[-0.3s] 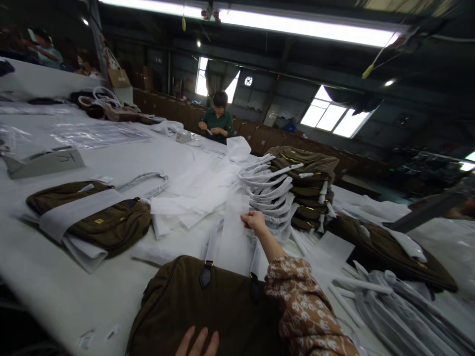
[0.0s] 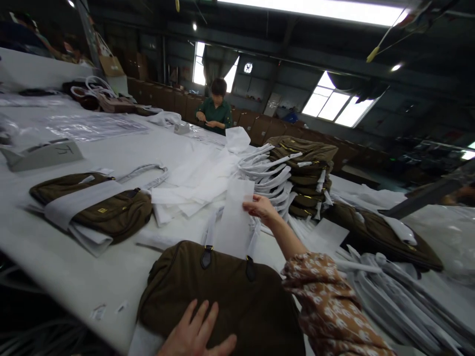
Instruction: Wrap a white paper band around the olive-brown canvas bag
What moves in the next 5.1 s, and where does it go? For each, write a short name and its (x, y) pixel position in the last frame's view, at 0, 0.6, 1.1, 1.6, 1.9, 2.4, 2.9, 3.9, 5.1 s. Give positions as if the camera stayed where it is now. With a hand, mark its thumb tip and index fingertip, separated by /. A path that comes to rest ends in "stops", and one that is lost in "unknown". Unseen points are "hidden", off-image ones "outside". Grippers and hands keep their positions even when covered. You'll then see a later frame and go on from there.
olive-brown canvas bag: (221, 302) (223, 311) (223, 311) (223, 311) (221, 308) (225, 305) (221, 310) (215, 303) (213, 307)
white paper band: (235, 220) (221, 325) (226, 312) (222, 303) (220, 305) (224, 300) (223, 300) (221, 301) (218, 306)
folded white padding sheet: hidden hidden hidden hidden hidden hidden hidden (205, 330) outside
left hand: (218, 342)/(235, 334) outside/(227, 334) (219, 355)/(229, 316) outside/(224, 318) (175, 350)/(221, 319) (195, 344)/(218, 322) outside/(217, 327) (206, 327)/(223, 314) (210, 346)/(217, 323)
right hand: (245, 200)/(244, 202) outside outside/(249, 336) outside/(220, 326) outside/(220, 320) (233, 348)/(228, 304) (231, 353)/(224, 319) outside outside

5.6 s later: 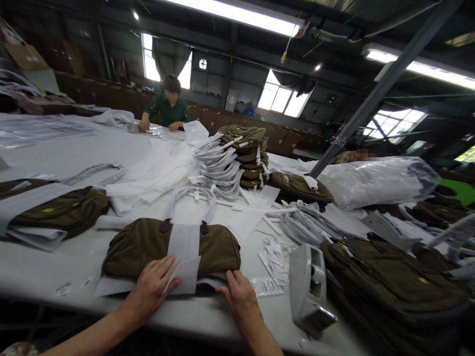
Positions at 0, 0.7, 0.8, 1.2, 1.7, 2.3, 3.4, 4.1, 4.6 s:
folded white padding sheet: (204, 284) (216, 290) (216, 290) (208, 286) (206, 281) (120, 284) stops
left hand: (175, 280)/(179, 265) (174, 280)/(179, 265) (174, 280)/(179, 265) (173, 281)/(181, 265) (173, 276)/(182, 263) (177, 273)/(179, 269) (172, 263)/(177, 241) (182, 294)/(190, 264) (189, 300)/(190, 267)
right hand: (219, 284)/(224, 274) (227, 264)/(225, 284) (226, 267)/(224, 283) (226, 278)/(224, 273) (229, 270)/(232, 269) (191, 260)/(191, 266) (181, 278)/(177, 262) (219, 281)/(215, 261) (316, 302)/(320, 293)

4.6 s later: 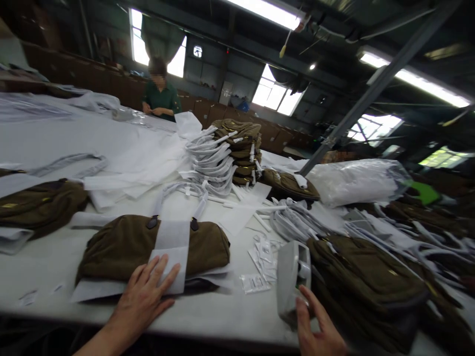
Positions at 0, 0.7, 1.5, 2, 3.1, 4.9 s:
piece of clear tape: hidden hidden (298, 341) (209, 273) (164, 240) (161, 248)
left hand: (177, 298)/(178, 265) (171, 298)/(176, 268) (167, 292)/(176, 268) (178, 294)/(181, 261) (178, 287)/(183, 260) (169, 286)/(179, 268)
right hand: (302, 297)/(306, 288) (313, 294)/(310, 302) (299, 338)/(294, 342) (209, 266)/(208, 273) (170, 232)/(169, 222) (299, 337)/(297, 344)

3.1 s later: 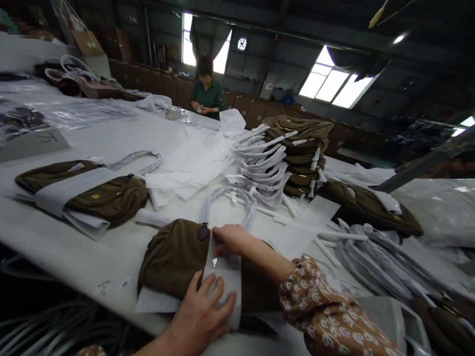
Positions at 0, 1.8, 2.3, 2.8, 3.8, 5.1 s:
white paper band: (223, 273) (218, 277) (223, 272) (224, 276) (226, 278) (219, 285)
folded white padding sheet: (158, 302) (158, 302) (158, 302) (158, 302) (158, 302) (172, 301)
piece of clear tape: (215, 262) (211, 271) (211, 271) hidden hidden hidden
piece of clear tape: hidden outside (268, 315) (253, 296) (234, 271) (229, 277)
left hand: (230, 329)/(236, 294) (218, 319)/(230, 302) (224, 322)/(236, 298) (232, 329)/(236, 296) (223, 315)/(229, 273) (154, 285)/(143, 268)
right hand: (220, 252)/(219, 240) outside (279, 312)/(275, 320) unknown

